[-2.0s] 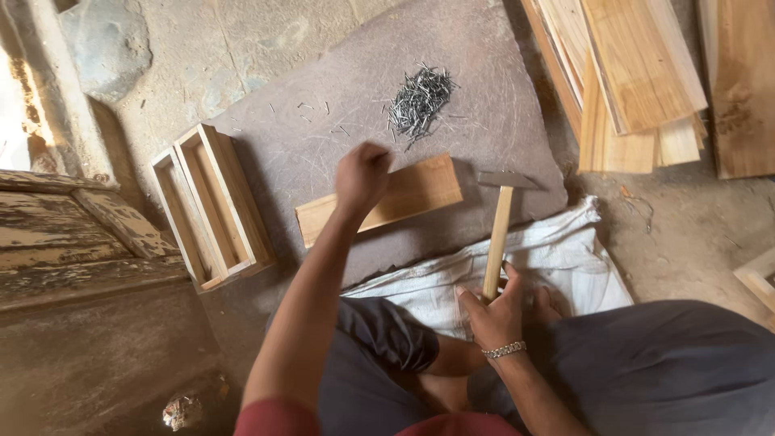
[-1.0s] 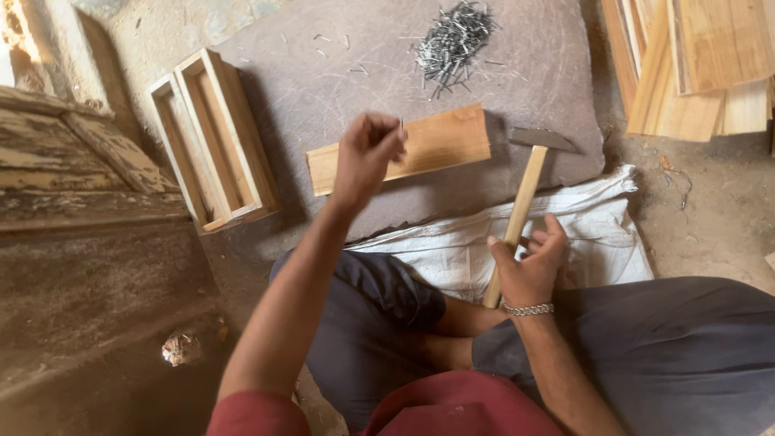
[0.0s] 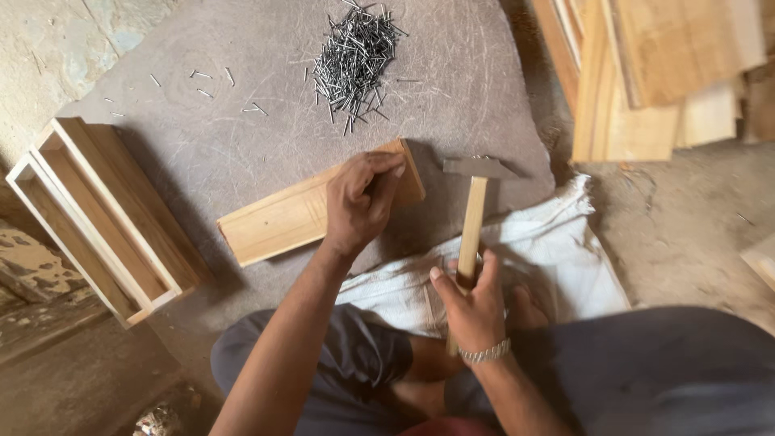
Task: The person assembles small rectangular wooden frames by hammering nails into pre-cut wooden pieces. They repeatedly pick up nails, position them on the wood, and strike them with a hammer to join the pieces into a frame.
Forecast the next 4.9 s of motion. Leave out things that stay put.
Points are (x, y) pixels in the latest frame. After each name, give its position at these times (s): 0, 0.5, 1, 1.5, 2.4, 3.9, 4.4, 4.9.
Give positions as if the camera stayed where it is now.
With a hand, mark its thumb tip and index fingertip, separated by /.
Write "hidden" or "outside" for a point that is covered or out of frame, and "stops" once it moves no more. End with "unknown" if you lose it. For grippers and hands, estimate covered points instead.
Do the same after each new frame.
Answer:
wooden-handled hammer: (475, 216) (474, 218) (480, 234) (448, 248) (515, 418) (490, 203) (499, 203) (499, 203)
wooden frame with plank side: (320, 206) (320, 206) (323, 212) (323, 210) (328, 209) (343, 192) (342, 195) (336, 201)
left hand: (397, 173)/(396, 167) (399, 164)/(398, 158) (401, 179)/(400, 171) (402, 186)/(369, 130) (376, 171)/(352, 130) (283, 260)/(247, 192) (282, 261)/(240, 196) (273, 260)/(229, 195)
right hand: (436, 276)/(463, 258) (453, 266)/(455, 253) (459, 293)/(497, 245) (436, 313)/(454, 276) (501, 388)/(511, 362) (469, 254)/(500, 205) (428, 250)/(430, 192) (425, 216)/(377, 150)

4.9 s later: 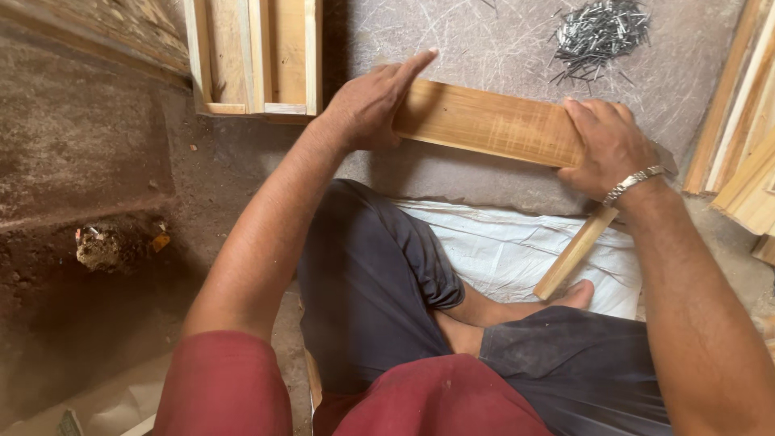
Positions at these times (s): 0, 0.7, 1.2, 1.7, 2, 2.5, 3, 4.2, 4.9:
left hand: (389, 139)/(432, 48) (396, 139)/(419, 77) (396, 131)/(415, 71) (463, 92)/(455, 53) (543, 62)/(528, 59) (543, 54)/(526, 54) (537, 64)/(526, 65) (545, 94)/(558, 81) (551, 117)/(567, 107)
right hand: (565, 177)/(573, 101) (554, 180)/(565, 103) (514, 155)/(523, 91) (506, 159)/(516, 99) (503, 165)/(520, 118) (508, 161)/(520, 114) (498, 166)/(522, 137) (556, 123)/(563, 116) (571, 176)/(595, 103)

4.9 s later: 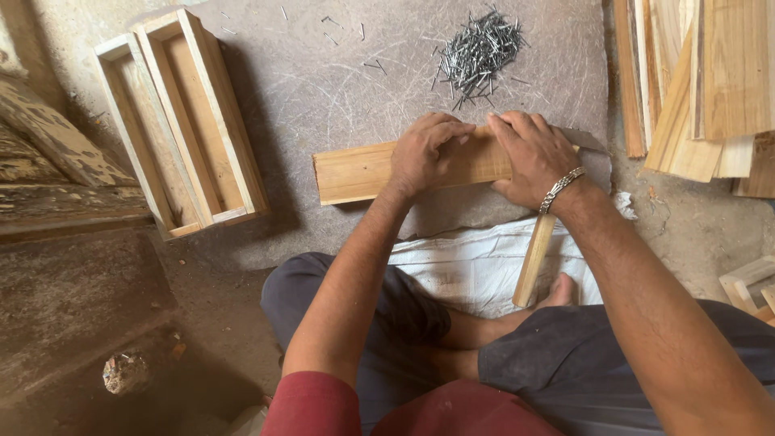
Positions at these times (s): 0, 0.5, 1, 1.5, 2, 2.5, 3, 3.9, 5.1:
wooden-handled hammer: (544, 228) (544, 228) (561, 192) (566, 191) (505, 186) (509, 178) (509, 162) (568, 177) (579, 184)
wooden frame with plank side: (418, 166) (418, 166) (417, 163) (414, 161) (409, 168) (408, 167) (415, 164) (401, 153) (461, 149)
left hand: (461, 140)/(470, 127) (461, 139)/(473, 123) (458, 138)/(474, 120) (464, 135)/(473, 121) (465, 138)/(462, 86) (461, 140)/(443, 77) (438, 136)/(431, 78) (373, 174)/(348, 101) (430, 83)/(425, 81)
right hand: (499, 187)/(493, 116) (495, 191)/(501, 121) (519, 254)/(522, 245) (552, 241)/(555, 214) (515, 252)/(533, 212) (521, 250)/(536, 211) (522, 242)/(536, 204) (538, 246)/(575, 206) (524, 224)/(545, 201)

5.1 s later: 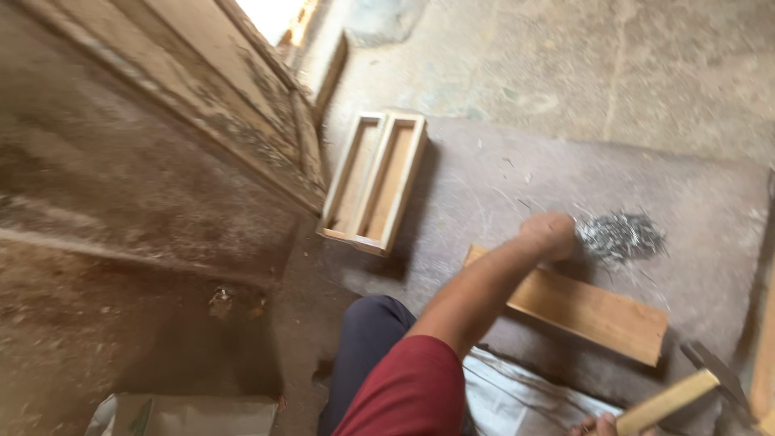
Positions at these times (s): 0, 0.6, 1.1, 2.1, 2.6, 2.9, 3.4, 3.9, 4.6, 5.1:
wooden-handled hammer: (672, 400) (686, 385) (686, 385) (691, 391) (567, 293) (567, 280) (563, 292) (573, 280) (549, 288) (562, 284)
wooden frame with plank side: (569, 305) (569, 305) (574, 292) (568, 291) (569, 288) (568, 291) (565, 291) (568, 284) stops
left hand: (564, 244)/(560, 241) (507, 242)/(509, 233) (518, 252)/(522, 243) (522, 254)/(525, 249) (523, 259)/(515, 221) (523, 260)/(512, 217) (522, 262)/(508, 216) (503, 294)/(504, 236) stops
right hand: (599, 404)/(628, 398) (584, 362)/(609, 346) (534, 258)/(533, 257) (637, 406)/(643, 397) (539, 351)/(568, 322) (550, 343)/(573, 306) (543, 351)/(568, 314) (546, 344)/(574, 313) (542, 330)/(554, 303) (550, 341)/(568, 306)

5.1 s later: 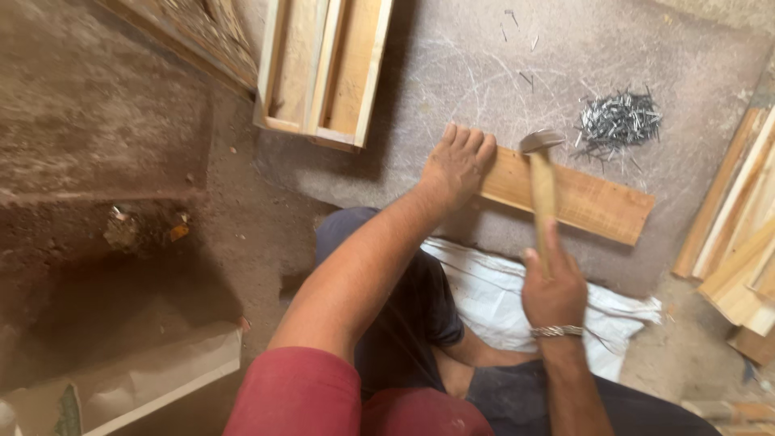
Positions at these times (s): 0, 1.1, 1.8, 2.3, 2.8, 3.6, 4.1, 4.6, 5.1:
wooden-handled hammer: (544, 194) (651, 329) (616, 324) (600, 312) (561, 275) (604, 287) (602, 277) (628, 290) (628, 290)
wooden frame with plank side: (553, 191) (504, 160) (480, 155) (476, 189) stops
left hand: (473, 208)/(490, 134) (471, 238)/(421, 189) (467, 190)/(514, 162) (507, 238)/(524, 174) (514, 235)/(519, 163) (577, 142)/(562, 138) (577, 133)/(575, 136) (539, 191)/(538, 185) (555, 198)/(558, 194)
right hand: (530, 258)/(556, 223) (589, 369)/(637, 359) (579, 355)/(612, 330) (576, 346)/(596, 317) (545, 315)/(562, 286) (567, 311)/(592, 294) (563, 306)/(586, 292) (566, 273)/(575, 259) (545, 215)/(548, 215)

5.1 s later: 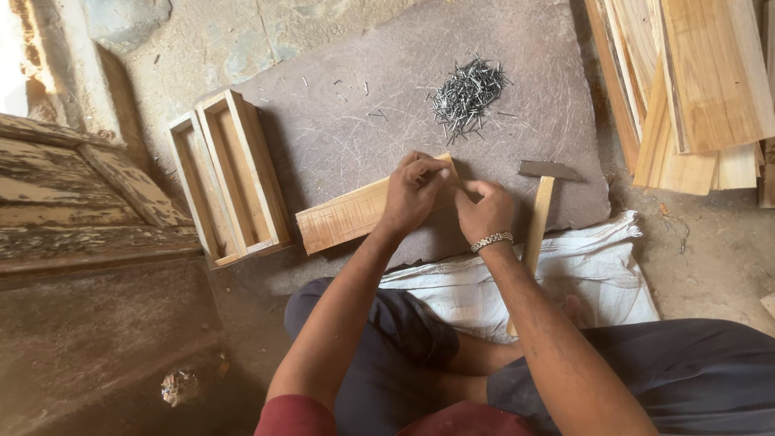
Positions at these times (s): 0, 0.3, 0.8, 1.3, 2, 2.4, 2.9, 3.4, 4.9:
wooden-handled hammer: (540, 218) (540, 218) (535, 223) (479, 207) (526, 183) (508, 165) (492, 223) (538, 227) (530, 261)
wooden frame with plank side: (378, 206) (378, 206) (378, 206) (374, 205) (377, 207) (377, 204) (378, 205) (380, 206) (428, 195)
left hand: (443, 173)/(445, 167) (446, 170)/(450, 161) (449, 175)/(454, 164) (450, 179)/(429, 129) (440, 175)/(418, 128) (431, 169)/(420, 134) (430, 172)/(418, 143) (410, 225)/(385, 173) (410, 146)/(410, 144)
right hand: (453, 188)/(463, 185) (512, 242)/(546, 220) (521, 259)/(520, 246) (487, 272)/(502, 229) (516, 269)/(535, 236) (514, 253)/(522, 207) (493, 285)/(507, 251) (520, 274)/(546, 239) (496, 156)/(493, 136)

